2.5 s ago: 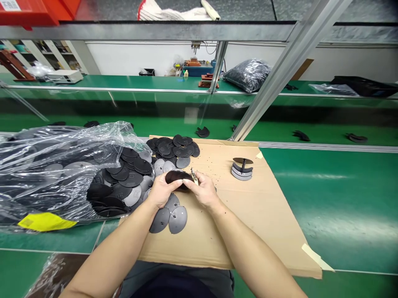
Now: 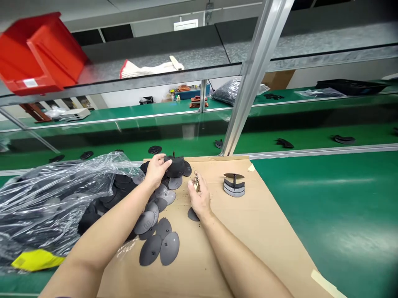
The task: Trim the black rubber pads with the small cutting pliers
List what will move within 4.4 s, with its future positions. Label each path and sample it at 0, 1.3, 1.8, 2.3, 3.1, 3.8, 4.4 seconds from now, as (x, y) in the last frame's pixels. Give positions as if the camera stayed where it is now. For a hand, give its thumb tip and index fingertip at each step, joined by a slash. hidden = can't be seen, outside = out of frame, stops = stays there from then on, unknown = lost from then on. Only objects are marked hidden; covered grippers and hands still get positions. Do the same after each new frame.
small cutting pliers: (197, 182) (171, 203) (172, 203) (173, 203) (176, 198) (176, 199) (169, 208)
stack of black rubber pads: (174, 167) (151, 199) (149, 198) (149, 199) (145, 199) (152, 195) (151, 202)
left hand: (173, 160)/(168, 155) (156, 195)/(157, 188) (156, 195)/(154, 187) (156, 195)/(154, 187) (150, 193)/(152, 189) (153, 195)/(153, 187) (155, 194)/(158, 189)
right hand: (190, 182)/(194, 172) (170, 205)/(168, 194) (175, 204)/(170, 197) (173, 204)/(170, 194) (175, 202)/(172, 194) (175, 203)/(173, 193) (167, 212)/(165, 201)

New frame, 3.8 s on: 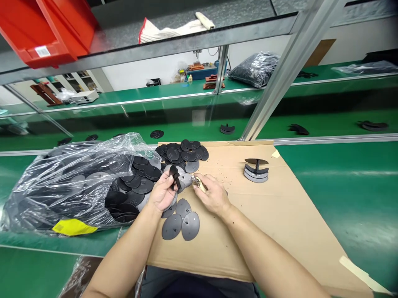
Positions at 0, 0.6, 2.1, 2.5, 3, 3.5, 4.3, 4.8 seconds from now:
small cutting pliers: (197, 182) (191, 190) (208, 189) (210, 191) (211, 181) stops
stack of black rubber pads: (175, 177) (172, 184) (162, 180) (158, 181) (175, 177) (177, 177) (182, 180) (186, 184)
single black oval rubber pad: (225, 195) (225, 195) (214, 195) (211, 195) (211, 184) (209, 185) (189, 186) (190, 181)
left hand: (175, 177)/(173, 170) (176, 176)/(177, 172) (170, 176)/(175, 174) (169, 178)/(171, 174) (175, 174)/(173, 173) (180, 179)/(176, 176) (190, 186)/(186, 182) (189, 186)/(188, 178)
right hand: (196, 186)/(193, 177) (189, 194)/(186, 184) (209, 197)/(206, 192) (221, 198)/(209, 195) (218, 190)/(210, 187) (214, 187)/(211, 185) (199, 183)/(198, 181) (197, 181)/(200, 183)

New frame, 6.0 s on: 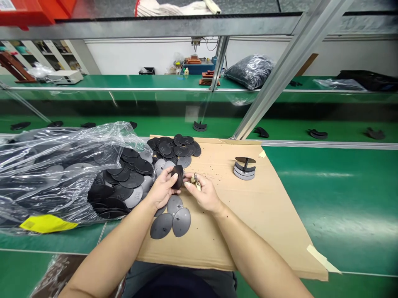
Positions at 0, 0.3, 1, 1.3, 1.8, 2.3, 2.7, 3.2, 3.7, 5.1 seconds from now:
small cutting pliers: (197, 181) (194, 186) (216, 166) (209, 166) (203, 168) (208, 166) (200, 166) (181, 162) (186, 170) (197, 176)
stack of black rubber pads: (177, 176) (180, 178) (164, 146) (166, 125) (157, 124) stops
stack of black rubber pads: (200, 127) (200, 127) (200, 127) (200, 127) (204, 125) (190, 142) (167, 170) (151, 171) (161, 170) (174, 176)
single black oval rubber pad: hidden hidden hidden hidden hidden hidden hidden hidden (177, 168) (185, 172)
left hand: (179, 174)/(177, 169) (180, 177)/(182, 172) (172, 143)/(167, 135) (175, 126)/(171, 115) (201, 128)/(194, 124) unknown
right hand: (185, 184)/(184, 176) (186, 184)/(183, 181) (207, 165)/(209, 165) (202, 165)/(204, 165) (195, 167)/(202, 167) (202, 166)/(204, 165) (195, 168)/(195, 162) (190, 166)/(177, 160) (184, 170)/(181, 165) (189, 173)/(188, 170)

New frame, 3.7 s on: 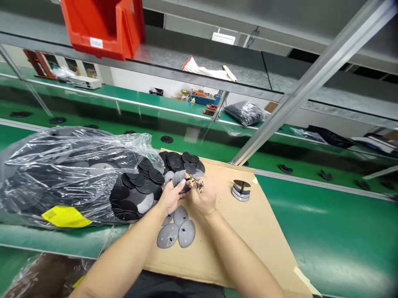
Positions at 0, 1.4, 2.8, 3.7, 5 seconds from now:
small cutting pliers: (198, 185) (208, 191) (203, 190) stops
stack of black rubber pads: (181, 180) (193, 187) (193, 187) (193, 186) (196, 192)
single black oval rubber pad: (190, 181) (198, 185) (193, 187) (190, 185) hidden
left hand: (187, 181)/(187, 178) (194, 189)/(193, 187) (193, 189)/(189, 186) (193, 188)/(188, 183) (190, 186)/(193, 192)
right hand: (196, 185)/(194, 179) (202, 187)/(201, 184) (195, 188)/(195, 188) stops

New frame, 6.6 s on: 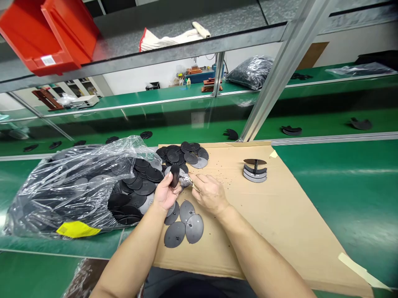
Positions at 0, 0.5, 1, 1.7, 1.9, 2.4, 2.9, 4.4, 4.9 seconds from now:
small cutting pliers: (188, 182) (200, 174) (191, 181) (187, 189) (187, 189) (207, 171) (217, 166) (204, 165) (212, 167)
stack of black rubber pads: (175, 175) (178, 174) (170, 180) (174, 184) (175, 184) (178, 178) (172, 140) (154, 138) (154, 138)
stack of black rubber pads: (231, 134) (231, 134) (231, 134) (231, 134) (231, 134) (231, 134) (231, 134) (182, 167) (173, 177)
single black oval rubber pad: hidden hidden hidden hidden hidden hidden hidden (203, 155) (201, 170)
left hand: (173, 173)/(173, 176) (176, 176)/(174, 174) (171, 172)/(171, 168) (177, 173)/(177, 173) (177, 174)/(177, 174) (177, 173)/(174, 167) (172, 138)/(168, 136) (184, 158)/(180, 153) (175, 172)/(171, 168)
right hand: (195, 184)/(187, 174) (196, 179)/(193, 168) (191, 186)/(186, 174) (191, 193)/(183, 182) (193, 193)/(184, 183) (203, 171)/(201, 164) (212, 167)/(211, 161) (203, 171)/(202, 160) (202, 166)/(205, 168)

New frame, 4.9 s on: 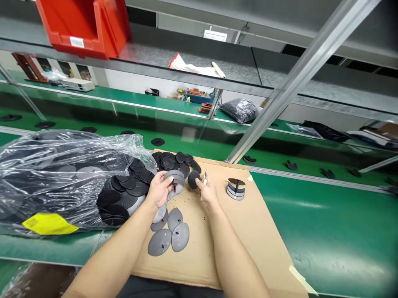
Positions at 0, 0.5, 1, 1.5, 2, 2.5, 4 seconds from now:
small cutting pliers: (205, 179) (200, 182) (198, 185) (195, 187) (198, 187) (195, 189) (194, 186)
stack of black rubber pads: (175, 180) (181, 181) (179, 184) (179, 186) (180, 186) (178, 182) (176, 180)
single black oval rubber pad: (194, 180) (189, 182) (186, 182) (183, 184) (184, 185) (179, 182) hidden
left hand: (175, 177)/(169, 173) (180, 180)/(175, 182) (185, 185)/(183, 180) (185, 186)/(181, 181) (185, 188)/(184, 185) (181, 182)/(178, 177) (176, 178)/(173, 178)
right hand: (196, 176)/(197, 179) (192, 183)/(193, 185) (188, 185)/(191, 186) (186, 187)/(186, 184) (185, 189)/(190, 189) (184, 189)/(187, 183) (192, 189)/(189, 177)

